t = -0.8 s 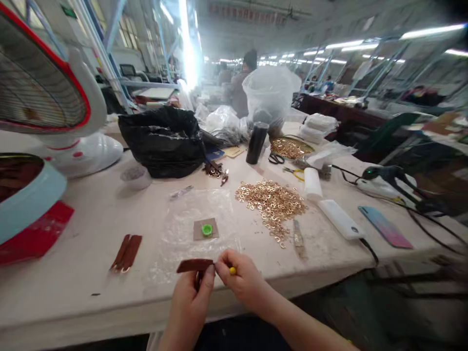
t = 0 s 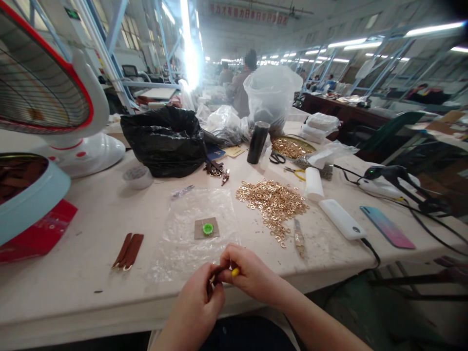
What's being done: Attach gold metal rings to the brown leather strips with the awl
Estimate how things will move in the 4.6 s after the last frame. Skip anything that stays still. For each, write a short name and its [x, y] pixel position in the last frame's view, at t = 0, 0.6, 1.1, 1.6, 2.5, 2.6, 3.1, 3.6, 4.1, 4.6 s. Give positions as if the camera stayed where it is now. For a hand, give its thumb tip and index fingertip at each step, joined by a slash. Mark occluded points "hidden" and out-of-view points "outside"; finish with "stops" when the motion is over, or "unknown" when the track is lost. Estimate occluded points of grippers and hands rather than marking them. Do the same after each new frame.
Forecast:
yellow-handled awl: [235, 273] [236, 257] [232, 252] [227, 221] [236, 231] [234, 235] [235, 252] [228, 259] [217, 257] [215, 267]
brown leather strip: [216, 272] [225, 244] [217, 243] [193, 236] [205, 232] [206, 233] [217, 240] [217, 244] [183, 241] [117, 254]
brown leather strip: hidden hidden hidden [185, 295] [191, 300] [192, 303] [195, 311] [162, 309] [136, 308] [107, 307]
left hand: [222, 280]/[228, 276] [220, 266]/[219, 270] [214, 262]/[211, 274] [192, 250]/[190, 259] [204, 251]/[202, 262] [203, 253]/[201, 263] [212, 259]/[210, 267] [211, 260]/[208, 268] [169, 260]/[167, 264] [118, 257]/[120, 261]
right hand: [220, 277]/[224, 272] [217, 254]/[215, 259] [215, 244]/[217, 258] [221, 210]/[217, 222] [243, 212]/[232, 232] [241, 213]/[230, 233] [215, 250]/[215, 259] [213, 264]/[209, 264] [199, 261]/[201, 254] [193, 273]/[195, 278]

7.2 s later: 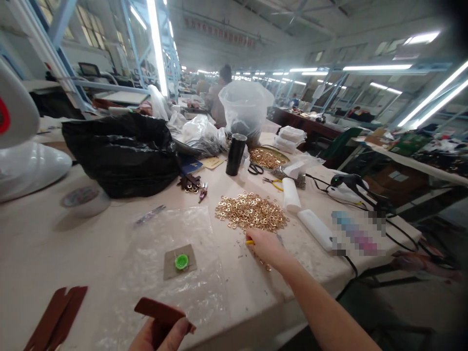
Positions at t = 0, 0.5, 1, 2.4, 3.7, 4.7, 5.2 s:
yellow-handled awl: [250, 243] [221, 291] [216, 312] [207, 337] [206, 327] [209, 332] [210, 316]
brown leather strip: [162, 309] [150, 312] [145, 336] [147, 342] [165, 345] [189, 319] [198, 293]
gold metal ring: hidden [194, 303] [190, 308] [187, 324] hidden hidden hidden
right hand: [251, 244]/[248, 245] [194, 304]/[201, 298] [189, 312]/[184, 307] [192, 329]/[192, 343] [190, 319]/[190, 337] [191, 334]/[190, 329] [185, 320]/[182, 325]

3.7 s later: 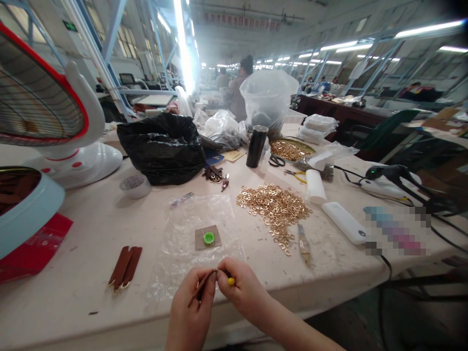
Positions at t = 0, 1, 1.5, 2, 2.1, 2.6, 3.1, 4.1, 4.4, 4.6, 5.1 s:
yellow-handled awl: [231, 282] [234, 285] [235, 272] [237, 255] [237, 240] [224, 229] [238, 234] [230, 267] [223, 274] [219, 276] [214, 281]
brown leather strip: [202, 287] [218, 273] [225, 255] [215, 253] [209, 251] [190, 244] [198, 244] [211, 256] [213, 260] [210, 262] [114, 274]
left hand: [214, 274]/[215, 277] [222, 287]/[223, 289] [219, 281]/[218, 289] [210, 269]/[208, 281] [204, 266]/[202, 277] [186, 258]/[184, 271] [194, 262]/[195, 274] [205, 279]/[203, 289] [204, 279]/[201, 287] [195, 283]/[192, 292] [107, 277]/[101, 288]
right hand: [219, 274]/[220, 286] [220, 284]/[219, 280] [216, 272]/[213, 275] [222, 245]/[221, 258] [231, 226]/[226, 241] [218, 218]/[216, 232] [240, 214]/[232, 234] [207, 271]/[208, 279] [205, 284]/[204, 284] [198, 286]/[201, 286] [191, 285]/[194, 287]

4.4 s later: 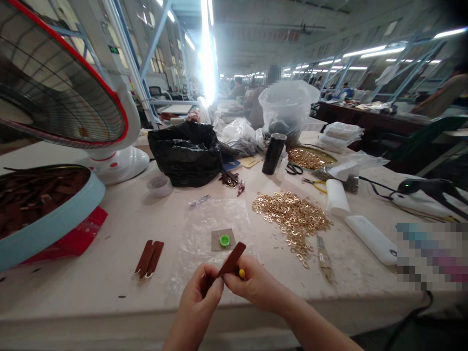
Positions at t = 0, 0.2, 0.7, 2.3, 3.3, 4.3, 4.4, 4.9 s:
yellow-handled awl: [242, 274] [238, 275] [233, 280] [272, 227] [248, 290] [246, 286] [243, 288] [241, 284]
brown leather strip: [233, 259] [229, 261] [143, 261] hidden hidden hidden hidden hidden
brown leather strip: hidden hidden hidden [202, 285] [208, 273] [203, 273] [204, 273] [206, 275]
gold metal ring: hidden hidden hidden hidden [230, 293] [227, 278] hidden hidden
left hand: [224, 276]/[221, 283] [216, 279]/[213, 287] [138, 263]/[132, 272] [221, 279]/[220, 272] [230, 278]/[220, 278] [225, 272]/[222, 288] [224, 271]/[224, 286] [223, 276]/[224, 279]
right hand: [224, 281]/[224, 281] [218, 282]/[220, 282] [212, 280]/[214, 283] [272, 229]/[270, 229] [233, 298]/[237, 307] [228, 281]/[231, 290] [227, 280]/[228, 289] [227, 275]/[232, 289]

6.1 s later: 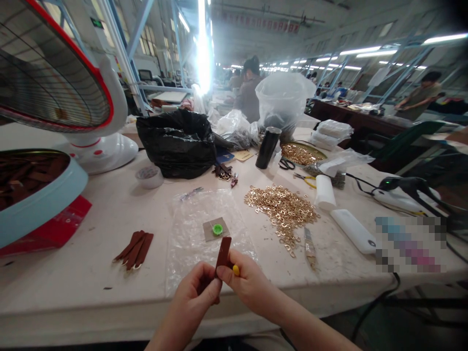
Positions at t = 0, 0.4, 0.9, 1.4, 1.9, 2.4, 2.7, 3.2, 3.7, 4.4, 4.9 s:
yellow-handled awl: [236, 271] [236, 263] [261, 238] [254, 228] [249, 227] [245, 226] [243, 240] [241, 258] [235, 264] [237, 268] [232, 271]
brown leather strip: [223, 255] [221, 251] [212, 249] [200, 255] [197, 240] [204, 239] [214, 239] [224, 245] [221, 247] [216, 250] [216, 253]
gold metal ring: hidden hidden hidden hidden hidden [201, 254] [210, 257] hidden hidden [213, 271] [212, 274]
left hand: [223, 278]/[219, 287] [221, 275]/[213, 283] [207, 263]/[206, 268] [194, 270]/[191, 276] [195, 255]/[193, 264] [204, 257]/[199, 264] [213, 261]/[208, 269] [220, 267]/[216, 276] [218, 267]/[215, 274] [217, 272]/[212, 280] [216, 276]/[207, 283]
right hand: [216, 270]/[219, 275] [214, 264]/[219, 271] [248, 223]/[246, 231] [255, 209]/[249, 226] unknown

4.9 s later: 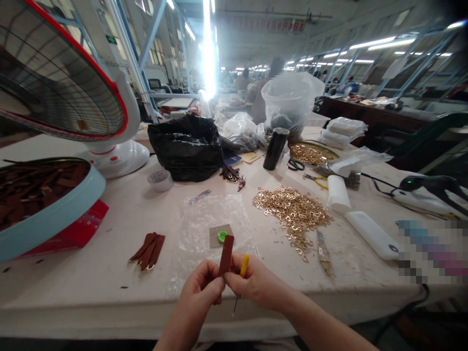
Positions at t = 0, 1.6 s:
brown leather strip: [227, 254] [142, 253]
left hand: [227, 277]/[218, 284] [148, 261]/[146, 269]
right hand: [223, 280]/[219, 281] [226, 251]/[225, 260]

